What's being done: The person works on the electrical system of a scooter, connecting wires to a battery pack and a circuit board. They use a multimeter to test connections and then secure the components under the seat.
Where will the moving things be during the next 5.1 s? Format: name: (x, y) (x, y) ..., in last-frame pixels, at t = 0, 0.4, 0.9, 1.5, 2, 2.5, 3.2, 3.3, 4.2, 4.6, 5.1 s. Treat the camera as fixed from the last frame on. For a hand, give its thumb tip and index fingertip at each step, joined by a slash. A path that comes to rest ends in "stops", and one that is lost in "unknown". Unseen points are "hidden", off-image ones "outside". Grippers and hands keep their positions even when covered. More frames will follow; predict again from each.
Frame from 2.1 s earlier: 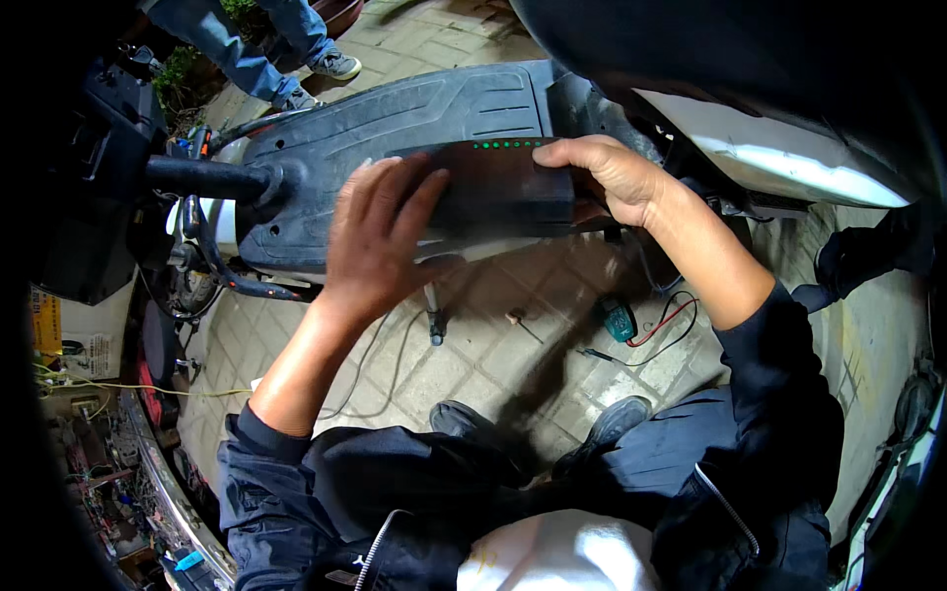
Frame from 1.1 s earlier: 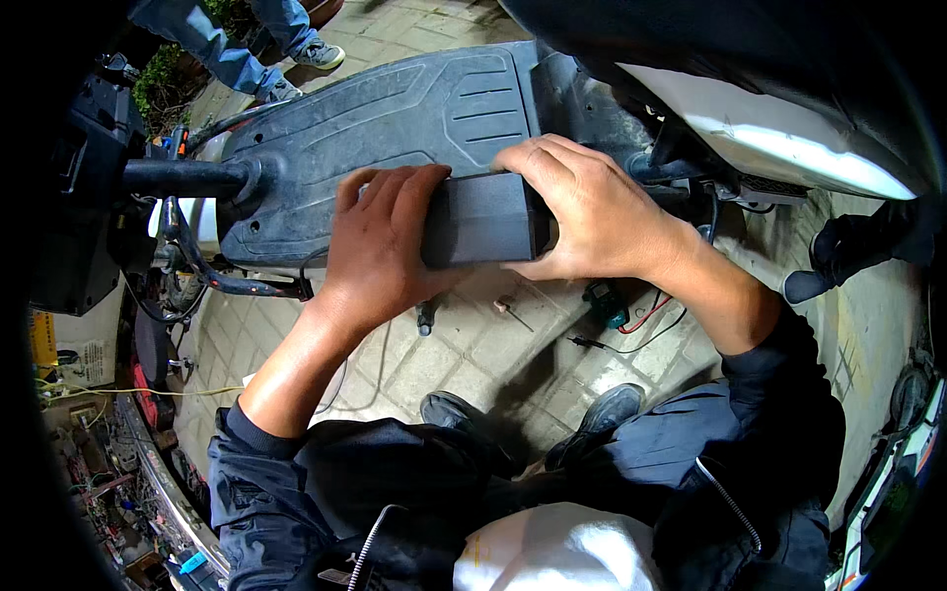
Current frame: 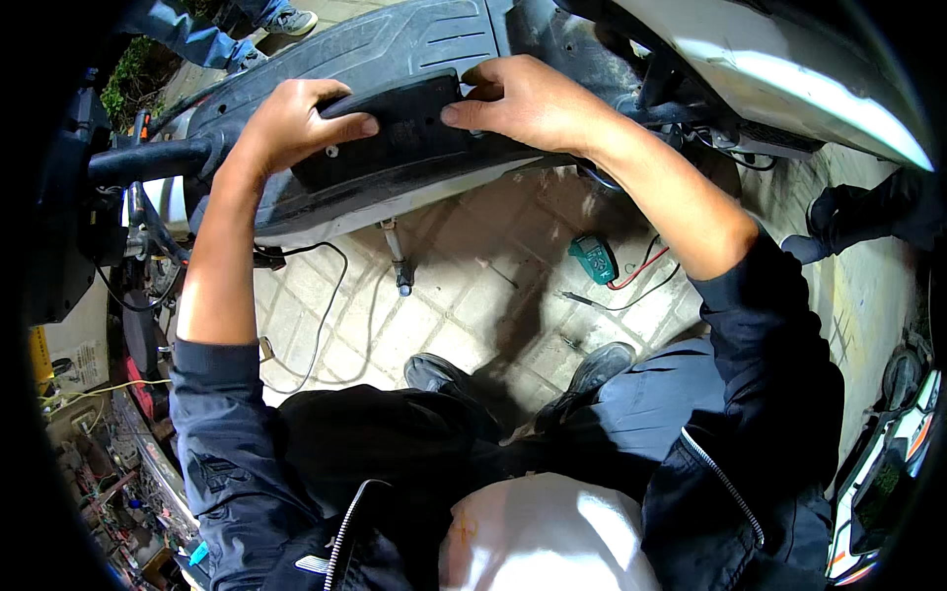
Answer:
black battery charger: (388, 126) (376, 104) (383, 113) (373, 108) stops
green multimeter with test leads: (593, 259) (593, 259) (593, 259) (593, 259) (593, 259) (593, 259) (592, 254) (591, 254) (449, 247) (402, 247) (193, 438)
left hand: (376, 128)/(349, 105) (364, 87)/(352, 75) (336, 131)/(330, 93) (486, 352)/(493, 339) (490, 343)/(497, 331) (491, 343)/(491, 333) (492, 281)/(486, 307) (493, 288)/(491, 311) (461, 272)/(465, 276) (404, 271)/(416, 263) (201, 456)/(198, 446)
right hand: (449, 127)/(468, 98) (529, 253)/(534, 234) (588, 325)/(588, 315) (573, 348)/(584, 342) (580, 337)/(580, 333) (572, 340)/(572, 334) (593, 267)/(614, 249) (592, 270)/(614, 255) (464, 256)/(467, 262) (467, 324)/(470, 312) (398, 344)/(396, 339)

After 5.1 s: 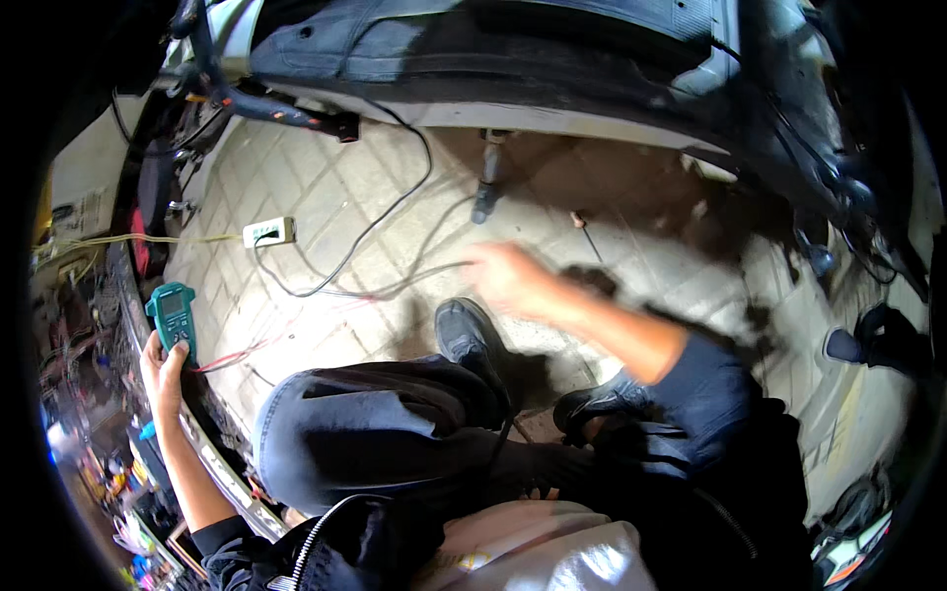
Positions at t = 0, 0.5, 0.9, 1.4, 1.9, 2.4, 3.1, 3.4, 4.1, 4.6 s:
green multimeter with test leads: (175, 322) (183, 396) (293, 366) hidden hidden hidden hidden hidden hidden hidden
small wooden-handled screwdriver: (583, 228) (591, 228) (602, 229) (632, 231) (749, 130) (765, 110) (778, 63) (753, 34) outside hidden
left hand: (179, 344)/(178, 330) (189, 420)/(189, 408) (294, 380)/(295, 381) (272, 199)/(288, 195) (672, 94)/(685, 83) (671, 100)/(684, 93) outside outside outside outside
right hand: (465, 280)/(461, 272) (555, 209)/(576, 187) (600, 216)/(607, 198) (607, 183)/(607, 165) (700, 116)/(694, 92) (708, 100)/(706, 98) (721, 49)/(710, 43) (715, 26)/(707, 12) (687, 32)/(684, 27) unknown

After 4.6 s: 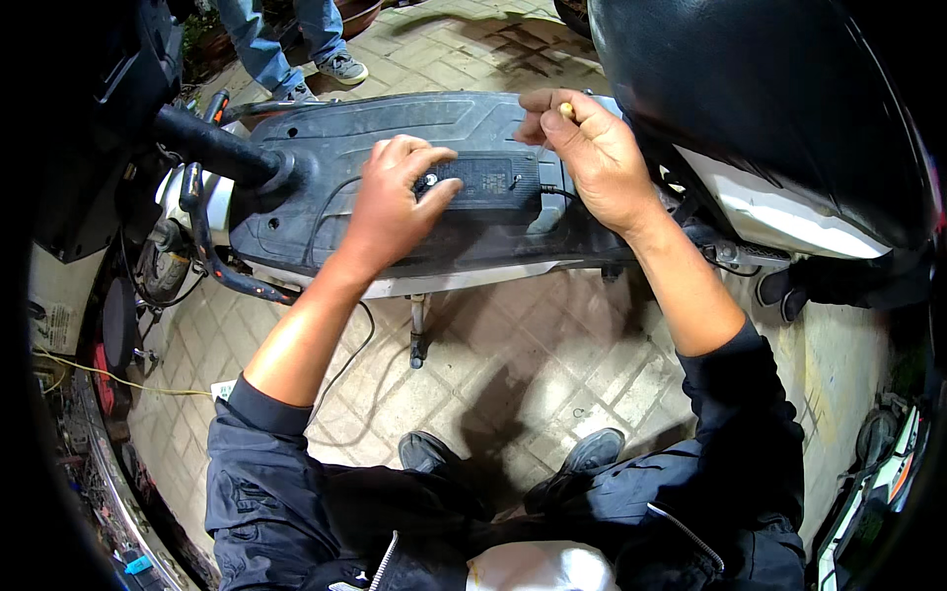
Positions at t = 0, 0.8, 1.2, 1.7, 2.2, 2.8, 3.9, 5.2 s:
black battery charger: (471, 185) (443, 190) (450, 184) (450, 186) hidden hidden hidden (454, 189)
small wooden-handled screwdriver: (567, 112) (544, 124) (554, 112) (558, 134) hidden hidden hidden hidden
left hand: (450, 181)/(446, 155) (504, 181)/(504, 174) (505, 185)/(502, 169) (504, 192)/(507, 173) (469, 181)/(471, 172) (446, 167)/(442, 163) (444, 179)/(439, 169) (515, 166)/(516, 162)
right hand: (543, 116)/(523, 103) (524, 129)/(507, 121) (535, 108)/(531, 73) (541, 135)/(533, 127) (470, 167)/(467, 150) (448, 174)/(450, 149) (436, 164)/(442, 149) (516, 147)/(532, 135)

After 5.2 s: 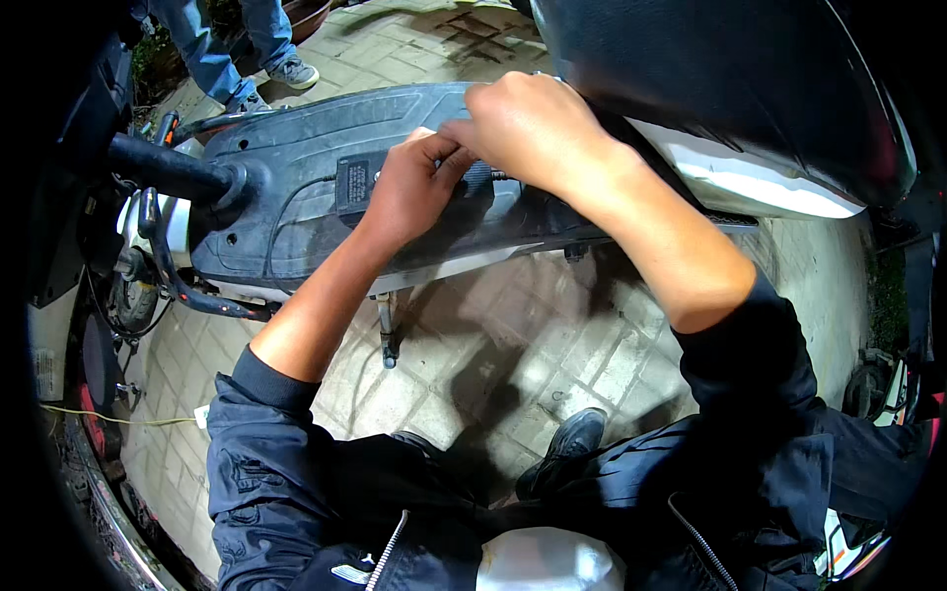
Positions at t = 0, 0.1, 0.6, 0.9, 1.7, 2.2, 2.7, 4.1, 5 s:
black battery charger: (411, 183) (411, 183) (409, 184) (412, 185) (402, 189) (403, 192) (409, 188) (420, 186) (355, 187)
left hand: (470, 155)/(471, 150) (470, 156)/(473, 150) (470, 157)/(472, 150) (466, 156)/(469, 150) (437, 162)/(443, 159) (433, 163)/(440, 160) (440, 165)/(452, 158) (456, 160)/(462, 156) (338, 164)/(339, 149)
right hand: (468, 136)/(484, 122) (474, 139)/(477, 123) (477, 138)/(477, 129) (469, 134)/(475, 123) (448, 146)/(468, 137) (444, 147)/(453, 134) (449, 152)/(458, 138) (459, 139)/(464, 129) (404, 114)/(411, 111)

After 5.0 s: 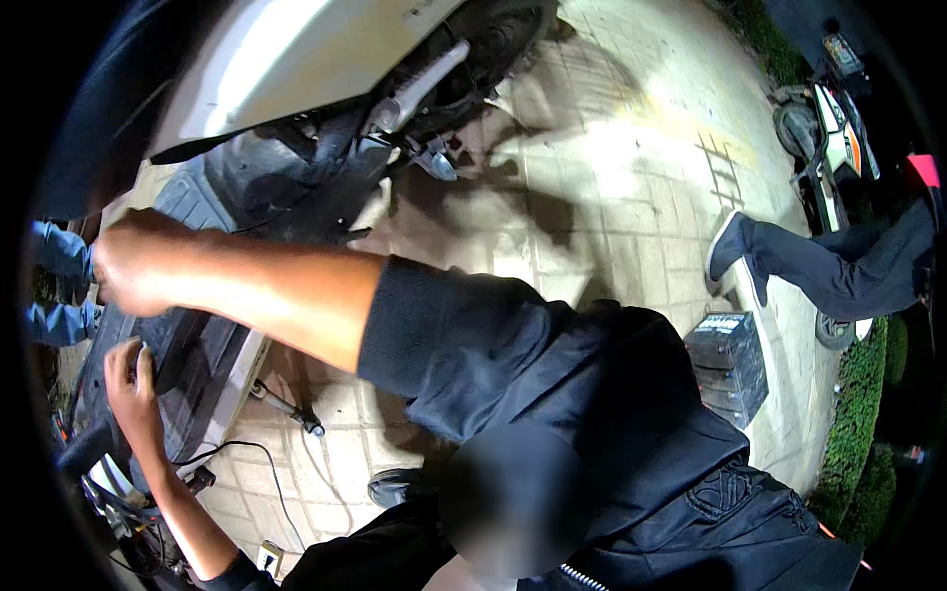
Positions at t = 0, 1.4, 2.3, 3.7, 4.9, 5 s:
black battery charger: (160, 352) (163, 315) (172, 298) (169, 334) stops
left hand: (137, 350)/(131, 337) (129, 377)/(125, 366) (133, 376)/(130, 363) (146, 339)/(144, 331) stops
right hand: (116, 299)/(121, 286) (106, 367)/(108, 357) (118, 379)/(113, 369) (114, 346)/(113, 319) (119, 352)/(115, 326) (115, 360)/(119, 328)

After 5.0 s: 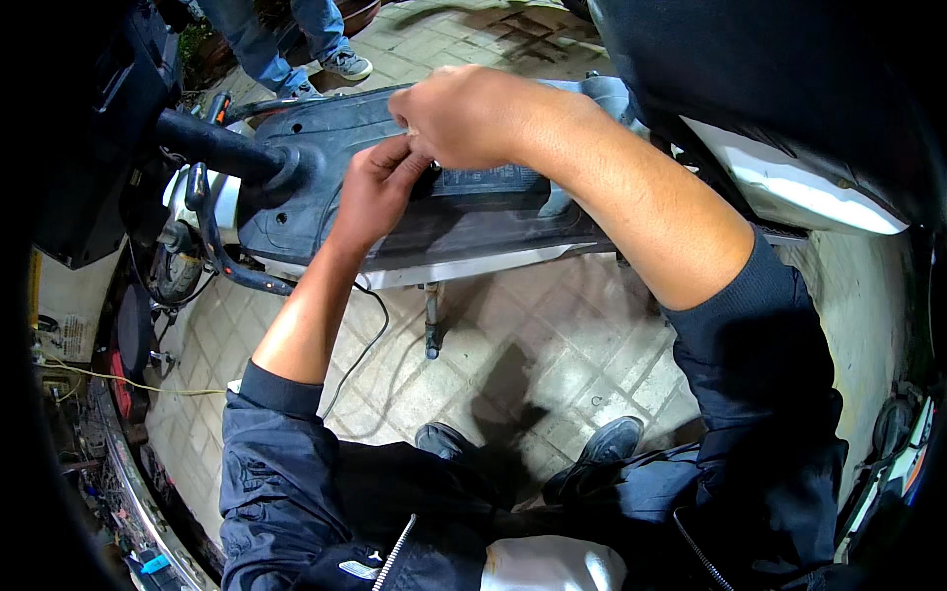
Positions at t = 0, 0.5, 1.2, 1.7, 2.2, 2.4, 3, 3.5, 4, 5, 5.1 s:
black battery charger: (465, 177) (452, 180) (438, 188) (436, 182) (452, 196) (438, 189) (451, 188) (455, 188) (446, 190) (449, 206) (443, 205)
small wooden-handled screwdriver: hidden hidden hidden (434, 135) (435, 143) (436, 146) (438, 156) (437, 160) (436, 164) hidden hidden
left hand: (426, 155)/(430, 156) (421, 155)/(427, 154) (424, 165)/(426, 169) (429, 131)/(423, 134) (469, 108)/(450, 147) (442, 110)/(438, 146) (426, 118)/(438, 145) (436, 111)/(445, 149) (422, 117)/(438, 138) (487, 104)/(473, 153) (461, 111)/(463, 142)
right hand: (400, 141)/(428, 126) (403, 129)/(427, 122) (410, 145)/(420, 132) (422, 154)/(426, 130) (457, 173)/(453, 154) (448, 170)/(445, 150) (457, 167)/(454, 133) (458, 171)/(454, 144) (457, 172)/(453, 135) (464, 179)/(461, 163) (465, 179)/(460, 157)

